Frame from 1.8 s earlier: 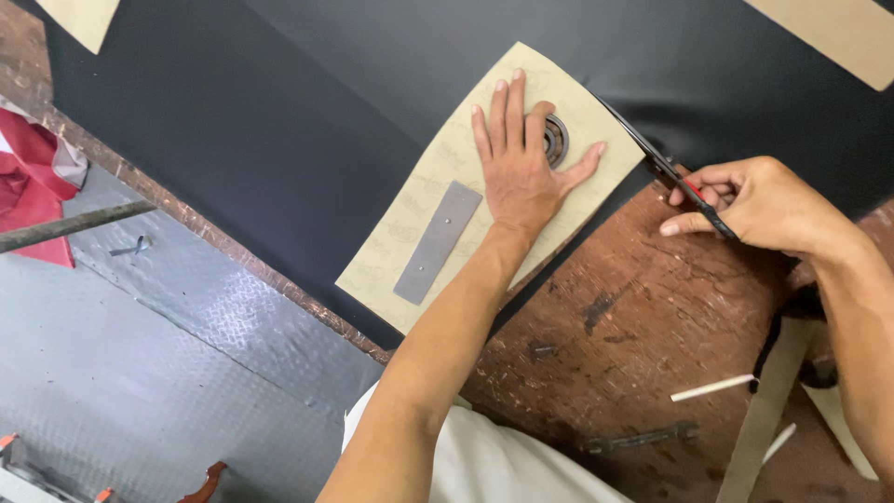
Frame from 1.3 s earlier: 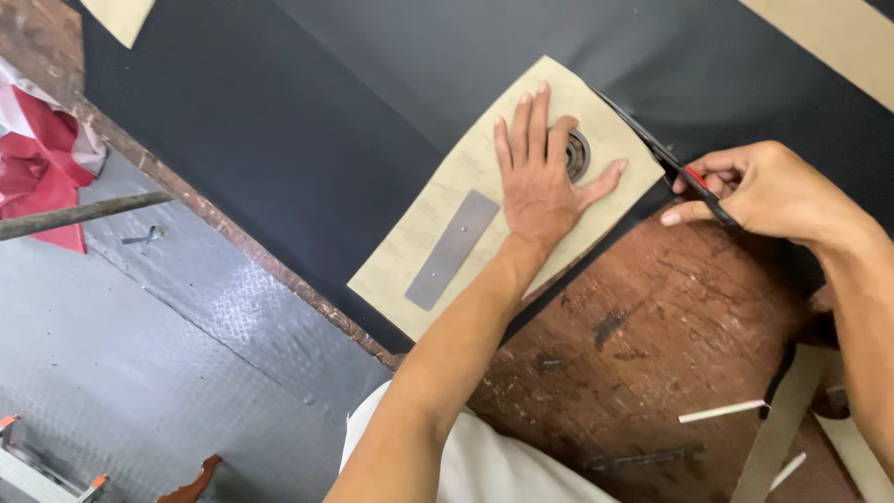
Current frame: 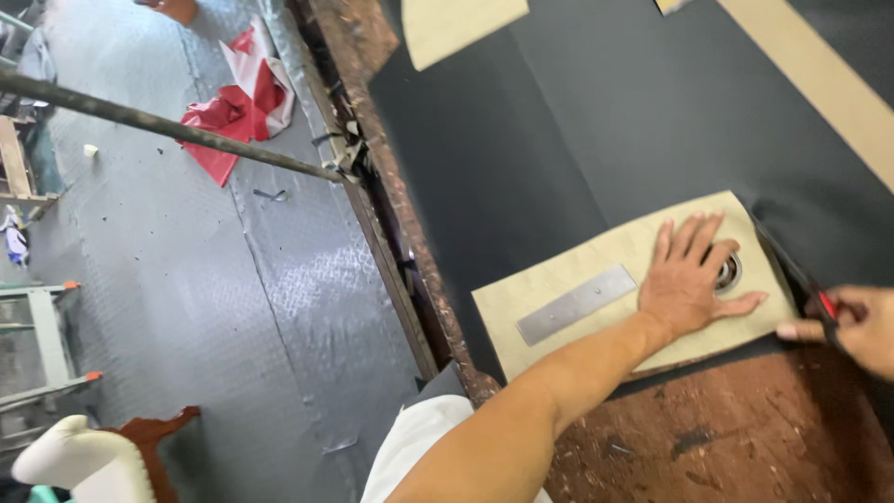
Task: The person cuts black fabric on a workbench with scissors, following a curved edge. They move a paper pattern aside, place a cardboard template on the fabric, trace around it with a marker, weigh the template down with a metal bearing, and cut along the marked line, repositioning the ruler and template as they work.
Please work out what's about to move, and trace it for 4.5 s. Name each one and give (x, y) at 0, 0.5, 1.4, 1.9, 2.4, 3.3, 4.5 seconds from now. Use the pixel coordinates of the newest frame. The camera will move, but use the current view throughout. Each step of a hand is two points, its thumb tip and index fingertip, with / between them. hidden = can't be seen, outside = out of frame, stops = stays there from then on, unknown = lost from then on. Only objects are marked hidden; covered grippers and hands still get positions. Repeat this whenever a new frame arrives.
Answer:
scissors with red and black handles: (813, 291) (751, 337) (652, 412) (455, 419) (417, 352) (415, 345) (484, 326)
thin black leather scrap strip: (698, 367) (705, 368) (349, 265) hidden hidden hidden hidden
left hand: (769, 308)/(737, 241) (624, 424)/(653, 391) (415, 274)/(415, 258) (483, 278)/(486, 275) (460, 284)/(467, 278) (457, 285)/(465, 277) (456, 287)/(455, 281)

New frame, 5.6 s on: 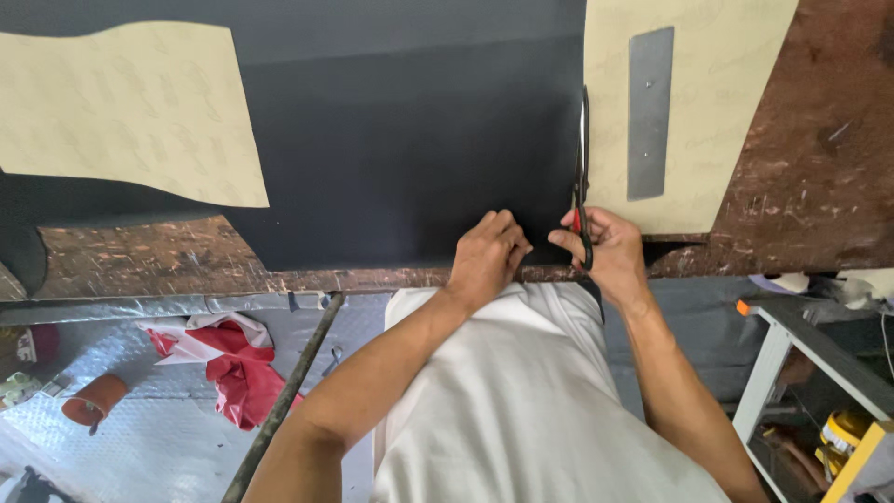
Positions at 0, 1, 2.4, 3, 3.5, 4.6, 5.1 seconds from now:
scissors with red and black handles: (581, 189) (586, 150) (578, 51) outside (755, 180) outside outside
black leather template panel with beige back: (677, 105) (677, 105) (677, 105) (677, 105) (677, 105) (677, 105) outside
left hand: (526, 248)/(522, 248) (529, 256)/(523, 258) (516, 284)/(508, 285) (502, 273)/(494, 274) (481, 157)/(472, 127) (729, 95)/(715, 55) (654, 143)/(619, 120)
right hand: (552, 235)/(562, 223) (559, 212)/(570, 200) (520, 161)/(535, 159) (499, 100)/(511, 105) (491, 160)/(519, 155) (864, 2)/outside outside

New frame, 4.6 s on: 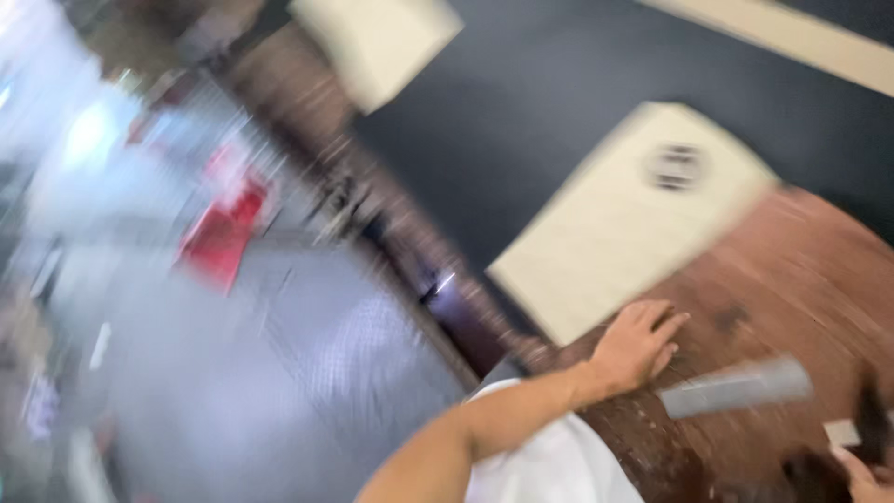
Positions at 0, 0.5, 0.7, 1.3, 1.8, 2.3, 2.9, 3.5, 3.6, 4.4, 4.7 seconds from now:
scissors with red and black handles: (869, 412) (864, 422) (862, 427) (855, 445) stops
round metal bearing: (676, 168) (685, 168) (707, 214) (749, 298) stops
black leather template panel with beige back: (631, 224) (634, 221) (633, 215) (694, 463) (519, 128) (679, 216) (680, 198) (614, 184) (594, 183) (573, 185) (573, 184)
cut black leather panel with beige back: hidden hidden hidden (652, 417) hidden hidden (596, 263) stops
white marking pencil: (841, 433) (841, 433) (841, 433) (841, 433) (841, 433) (841, 433) (820, 398) (801, 365) (782, 359) (640, 326) (626, 349)
left hand: (673, 350)/(683, 315) (606, 333)/(599, 293) (590, 304)/(594, 283) (699, 356)/(715, 340) (542, 144)/(517, 116) (663, 321)/(651, 290) (670, 289)/(650, 283) (544, 196)/(546, 201) (528, 201)/(530, 204) (537, 211)/(535, 207) (537, 221)/(530, 206)
right hand: (805, 399)/(847, 383) (667, 190)/(687, 141) (691, 219)/(714, 187) (695, 325)/(705, 290) (568, 279)/(568, 257) outside/(893, 418) outside (871, 314)/(860, 302) (837, 308)/(829, 296) (660, 279)/(662, 255) (645, 293)/(646, 270)

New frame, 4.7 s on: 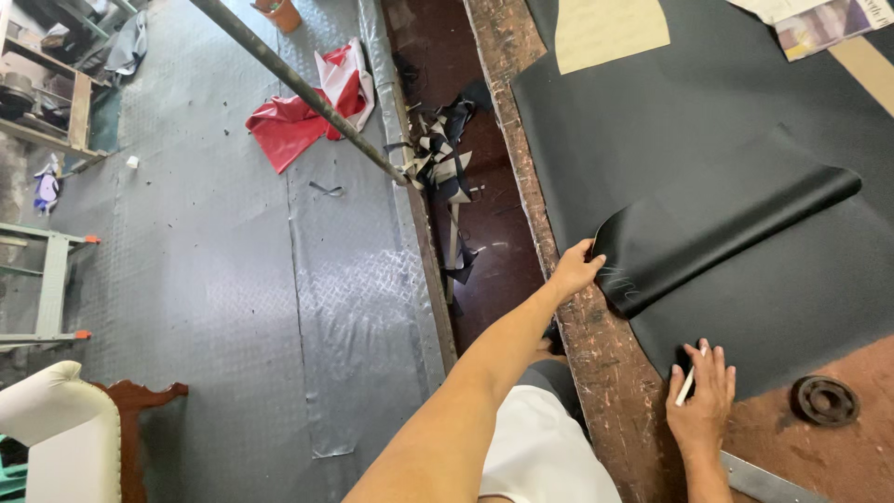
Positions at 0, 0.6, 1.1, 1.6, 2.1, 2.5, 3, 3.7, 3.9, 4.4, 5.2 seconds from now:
black leather template panel with beige back: (719, 217) (694, 187) (694, 187) (694, 187) (694, 187) (694, 187) (694, 187) (694, 187) (694, 187) (694, 187) (841, 266)
white marking pencil: (686, 386) (688, 371) (647, 341) (674, 376) (638, 345) (627, 319) (633, 330) (664, 392) (680, 397) (713, 439) (686, 457)
left hand: (614, 250)/(611, 235) (596, 339)/(610, 333) (605, 311)/(629, 262) (591, 377)/(626, 347) (580, 357)/(602, 339) (597, 358)/(645, 336) (590, 360)/(646, 336) (631, 362)/(697, 351) (633, 363)/(698, 352) (651, 340)/(686, 311) (829, 230)/(873, 184)
right hand: (677, 364)/(688, 345) (674, 377)/(685, 360) (646, 376)/(661, 365) (672, 412)/(670, 394) (628, 391)/(636, 383) (616, 373)/(628, 362) (620, 377)/(627, 368) (676, 407)/(676, 409) (684, 410)/(684, 411) (727, 463)/(733, 460) (673, 475)/(686, 469)

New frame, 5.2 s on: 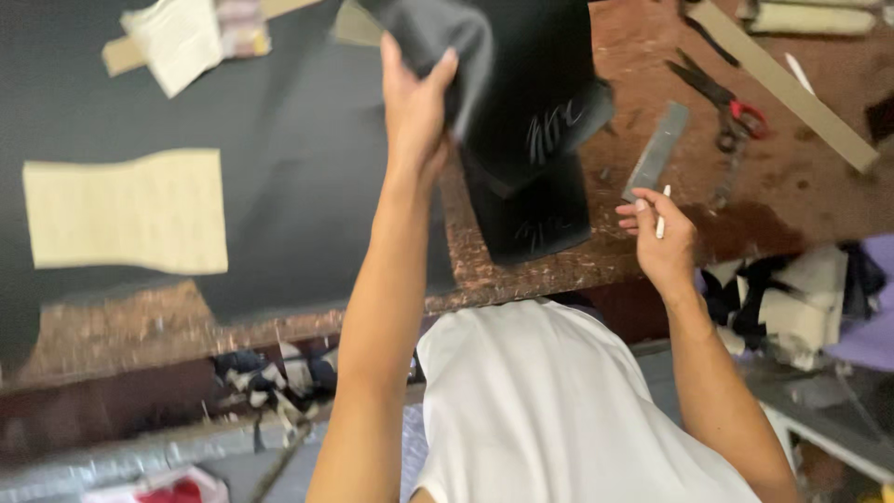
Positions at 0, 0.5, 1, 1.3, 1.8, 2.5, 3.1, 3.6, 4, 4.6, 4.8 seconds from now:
black leather template panel with beige back: (510, 77) (507, 168) (458, 212) (426, 248) (391, 252) (393, 264) (401, 263) (401, 259) (410, 258) (489, 184) (512, 162)
cut black leather panel with beige back: (531, 217) (531, 217) (531, 217) (531, 217) (531, 217) (531, 217) (531, 217) (531, 217) (531, 217) outside outside
white marking pencil: (662, 212) (692, 233) (706, 131) stops
stack of rounded beige and grey leather pieces: hidden hidden hidden outside outside outside outside outside outside outside (725, 107)
left hand: (450, 67)/(409, 28) (478, 208)/(447, 181) (414, 227)/(390, 221) (393, 259)/(371, 248) (376, 266)/(353, 255) (373, 275)/(351, 264) (374, 272)/(353, 262) (372, 274)/(352, 263) (379, 272)/(358, 260) (448, 220)/(417, 207) (460, 207)/(439, 190)
right hand: (640, 206)/(632, 194) (632, 252)/(643, 240) (664, 163)/(664, 162) outside outside outside outside outside outside outside (736, 117)/(719, 117)

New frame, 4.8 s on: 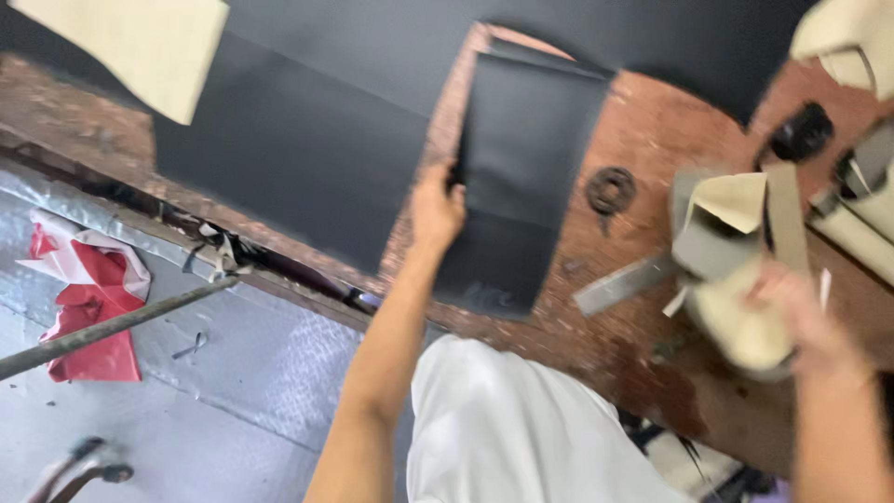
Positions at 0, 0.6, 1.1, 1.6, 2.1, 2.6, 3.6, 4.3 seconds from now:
black leather template panel with beige back: (520, 182) (567, 163) (576, 170) (462, 215) (514, 190) (513, 183) (509, 182) hidden
cut black leather panel with beige back: (545, 59) (542, 170) (546, 177) (405, 230) (463, 201) (474, 193) (429, 228) (475, 200)
stack of rounded beige and grey leather pieces: (733, 272) (575, 330) (571, 284) (449, 208) (429, 225) (411, 229) (390, 185) hidden
left hand: (459, 186)/(451, 158) (497, 244)/(485, 231) (508, 285)/(494, 292) (386, 265)/(386, 261) (392, 261)/(391, 260) (418, 261)/(412, 252) (434, 223)/(424, 211) (446, 193)/(439, 177)
right hand: (759, 277)/(747, 265) (626, 324)/(621, 293) (646, 268)/(650, 229) (580, 198)/(573, 150) (490, 236)/(474, 203) (469, 240)/(462, 209) (432, 271)/(441, 219) (480, 199)/(494, 173)

